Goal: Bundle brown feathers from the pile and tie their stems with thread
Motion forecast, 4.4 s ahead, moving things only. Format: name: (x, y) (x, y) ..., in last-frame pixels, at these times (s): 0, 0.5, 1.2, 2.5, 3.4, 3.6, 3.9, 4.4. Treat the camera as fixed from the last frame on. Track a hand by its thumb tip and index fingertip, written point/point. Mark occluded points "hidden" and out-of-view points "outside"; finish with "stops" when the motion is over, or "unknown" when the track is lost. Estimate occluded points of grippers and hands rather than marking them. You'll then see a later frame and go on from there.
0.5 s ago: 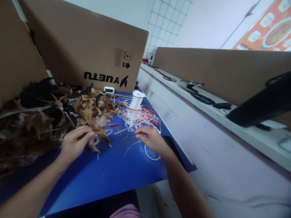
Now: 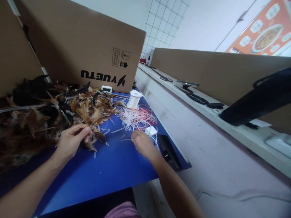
small bunch of brown feathers: (92, 119) (93, 120) (93, 120) (116, 117) (117, 117) (118, 117) (117, 117) (121, 122)
small clear plastic tie: hidden (130, 126) (125, 123) (124, 126) (130, 119) (119, 128) (121, 126) (117, 129)
left hand: (91, 130)/(90, 131) (92, 129)/(91, 132) (94, 129)/(93, 135) (116, 127)/(115, 130) (117, 126)/(118, 127) (117, 126)/(118, 127) (117, 125)/(117, 127) (116, 131)/(117, 136)
right hand: (134, 138)/(132, 140) (131, 126)/(130, 128) (127, 120)/(128, 121) (128, 124)/(126, 125) (131, 119)/(129, 118) (120, 128)/(120, 125) (123, 125)/(119, 128) (121, 129)/(119, 130)

